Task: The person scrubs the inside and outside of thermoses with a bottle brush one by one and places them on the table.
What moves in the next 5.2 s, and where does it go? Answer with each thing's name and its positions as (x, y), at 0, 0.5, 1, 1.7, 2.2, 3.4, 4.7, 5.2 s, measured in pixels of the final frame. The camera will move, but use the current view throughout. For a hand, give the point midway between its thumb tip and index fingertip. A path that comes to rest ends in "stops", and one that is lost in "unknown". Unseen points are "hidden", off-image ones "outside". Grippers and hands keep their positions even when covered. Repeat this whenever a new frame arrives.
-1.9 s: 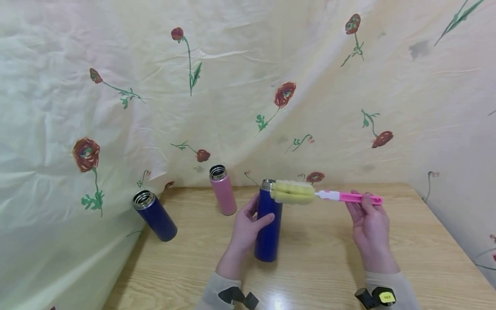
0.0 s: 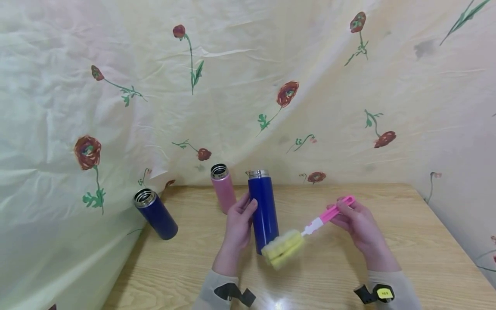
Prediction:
blue thermos: (263, 212) (266, 214) (273, 221) (276, 222) (281, 225) (271, 217) (277, 225) (278, 223)
bottle brush with pink handle and yellow sponge: (312, 228) (314, 220) (325, 201) (332, 194) (332, 193) (318, 210) (328, 200) (327, 198)
left hand: (263, 194) (267, 196) (274, 200) (282, 206) (288, 208) (270, 197) (283, 206) (283, 207)
right hand: (345, 203) (351, 200) (370, 195) (381, 195) (380, 195) (357, 198) (374, 195) (374, 194)

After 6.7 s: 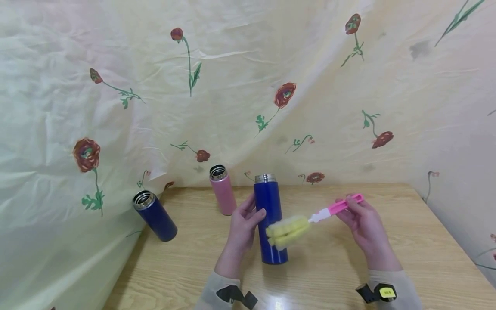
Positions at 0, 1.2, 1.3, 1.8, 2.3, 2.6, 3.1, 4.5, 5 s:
bottle brush with pink handle and yellow sponge: (317, 217) (325, 200) (322, 200) (321, 201) (326, 197) (329, 195) (327, 197) (315, 222) (312, 230)
left hand: (270, 200) (275, 203) (276, 203) (278, 202) (279, 204) (279, 204) (276, 201) (269, 197) (266, 197)
right hand: (354, 199) (370, 195) stops

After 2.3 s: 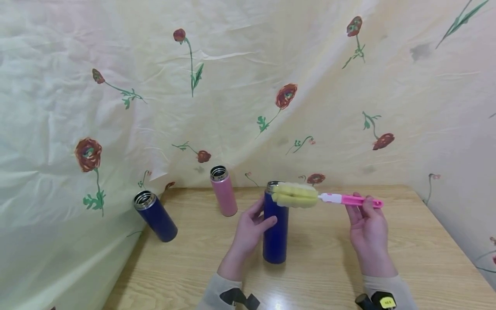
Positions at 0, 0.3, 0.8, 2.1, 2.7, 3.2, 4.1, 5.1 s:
blue thermos: (276, 223) (276, 225) (273, 224) (270, 220) (267, 219) (279, 230) (281, 228) (263, 200)
bottle brush with pink handle and yellow sponge: (327, 199) (330, 196) (328, 198) (315, 223) (313, 231) (327, 203) (329, 197) (321, 231)
left hand: (280, 205) (279, 205) (276, 202) (269, 198) (267, 197) (281, 207) (284, 208) (262, 182)

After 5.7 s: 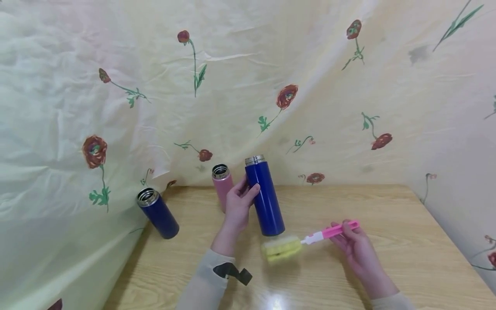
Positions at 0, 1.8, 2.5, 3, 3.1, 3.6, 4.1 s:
blue thermos: (264, 196) (276, 197) (304, 192) (304, 192) (300, 189) stops
bottle brush with pink handle and yellow sponge: (312, 239) (356, 243) (366, 243) (368, 241) (368, 240) (345, 208) (276, 147)
left hand: (263, 179) (278, 187) (307, 184) (307, 185) (304, 186) (230, 191) (226, 186)
right hand: (351, 224) (402, 230) (414, 233) (418, 231) (417, 230) (395, 189) (319, 120)

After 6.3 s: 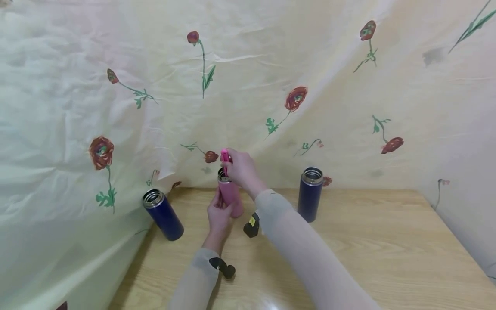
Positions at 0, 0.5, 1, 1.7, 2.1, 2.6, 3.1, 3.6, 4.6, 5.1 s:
bottle brush with pink handle and yellow sponge: (226, 170) (236, 178) (265, 192) (286, 206) (285, 207) (308, 207) (324, 206) (320, 214) (284, 214) (282, 212)
pink thermos: (230, 195) (233, 199) (248, 209) (263, 221) (261, 219) (263, 221) (258, 218) (258, 226) (264, 226) (261, 223)
left hand: (234, 193) (239, 197) (255, 208) (270, 220) (267, 219) (268, 222) (267, 221) (266, 226) (269, 225) (266, 222)
right hand: (231, 164) (242, 167) (279, 179) (308, 192) (314, 193) (346, 189) (370, 188) (364, 209) (301, 206) (301, 201)

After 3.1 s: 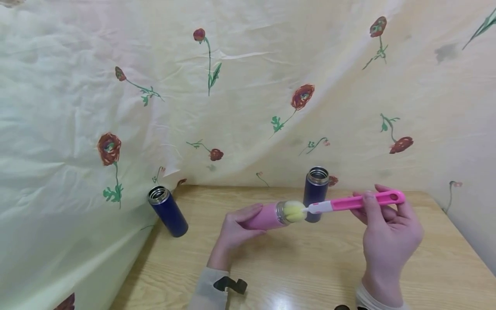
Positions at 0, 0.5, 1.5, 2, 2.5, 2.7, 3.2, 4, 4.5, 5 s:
bottle brush with pink handle and yellow sponge: (329, 206) (325, 215) (289, 213) (286, 211) (304, 207) (309, 208) (332, 208) (318, 223) (310, 216) (294, 210)
pink thermos: (262, 217) (262, 225) (268, 225) (265, 221) (263, 219) (263, 219) (262, 216) (258, 228) (260, 225) (269, 222)
left hand: (271, 220) (270, 225) (273, 224) (270, 221) (268, 220) (269, 221) (267, 221) (265, 227) (265, 225) (272, 222)
right hand: (377, 189) (370, 210) (305, 206) (306, 201) (337, 194) (345, 195) (380, 192) (366, 225) (350, 209) (321, 194)

